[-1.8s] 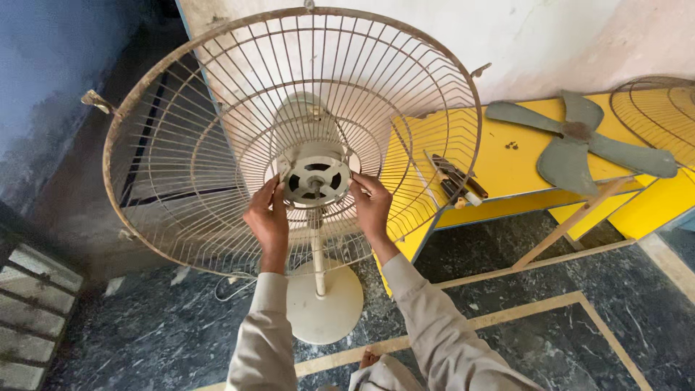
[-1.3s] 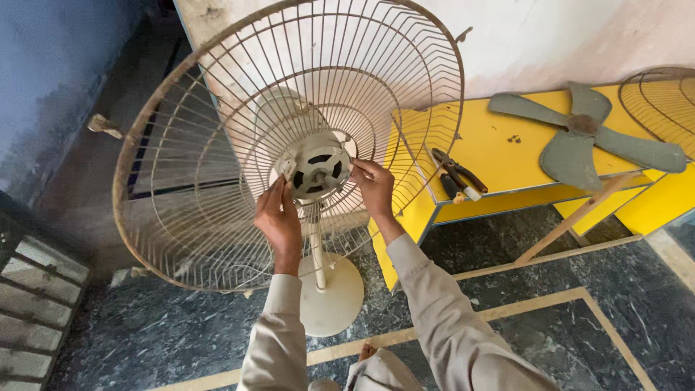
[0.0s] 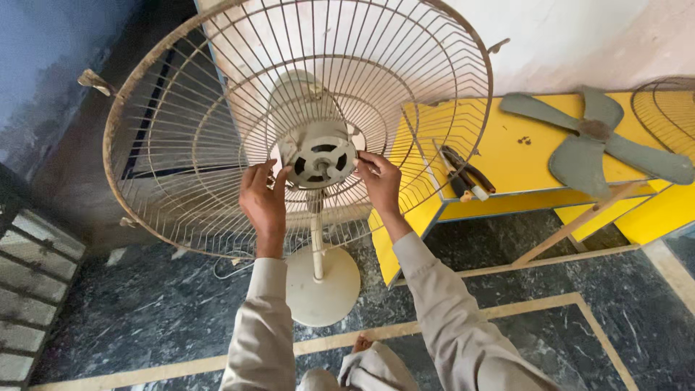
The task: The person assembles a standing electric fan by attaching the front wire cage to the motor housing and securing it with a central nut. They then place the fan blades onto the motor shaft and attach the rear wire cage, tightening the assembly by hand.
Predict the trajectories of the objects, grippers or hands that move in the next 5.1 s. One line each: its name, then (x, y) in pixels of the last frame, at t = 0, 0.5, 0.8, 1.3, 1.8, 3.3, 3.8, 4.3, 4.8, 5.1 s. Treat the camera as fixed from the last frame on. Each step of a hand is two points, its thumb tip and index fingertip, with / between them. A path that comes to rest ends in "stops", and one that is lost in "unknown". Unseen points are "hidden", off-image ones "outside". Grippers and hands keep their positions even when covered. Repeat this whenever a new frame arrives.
left hand: (287, 170)/(271, 165) (288, 170)/(276, 159) (283, 165)/(278, 158) (281, 166)/(273, 155) (280, 169)/(274, 150) (276, 174)/(275, 153) (279, 172)/(277, 152) (275, 175)/(274, 154) (277, 178)/(275, 156) (266, 175)/(260, 161)
right hand: (357, 164)/(358, 155) (358, 161)/(359, 149) (356, 154)/(354, 144) (356, 152)/(355, 141) (353, 152)/(351, 139) (357, 156)/(353, 142) (359, 155)/(355, 140) (357, 155)/(354, 140) (357, 156)/(354, 142) (376, 159)/(376, 144)

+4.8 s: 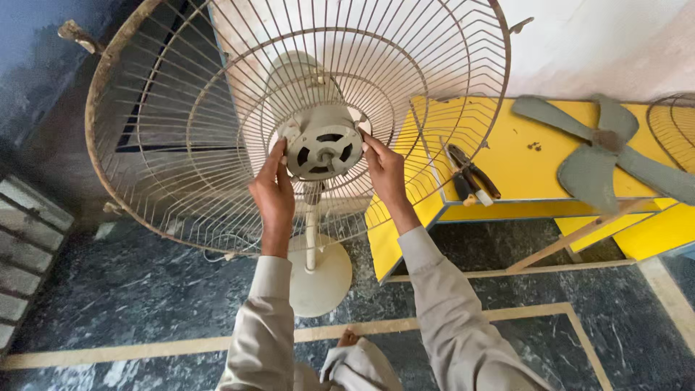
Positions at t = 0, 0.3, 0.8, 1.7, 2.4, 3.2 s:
left hand: (280, 162)/(279, 139) (268, 158)/(263, 144) (249, 138)/(233, 108) (274, 138)/(239, 110) (263, 132)/(238, 106) (265, 137)/(240, 118)
right hand: (365, 145)/(363, 130) (385, 150)/(387, 134) (391, 145)/(411, 116) (363, 127)/(386, 118) (363, 116)/(383, 112) (364, 117)/(381, 111)

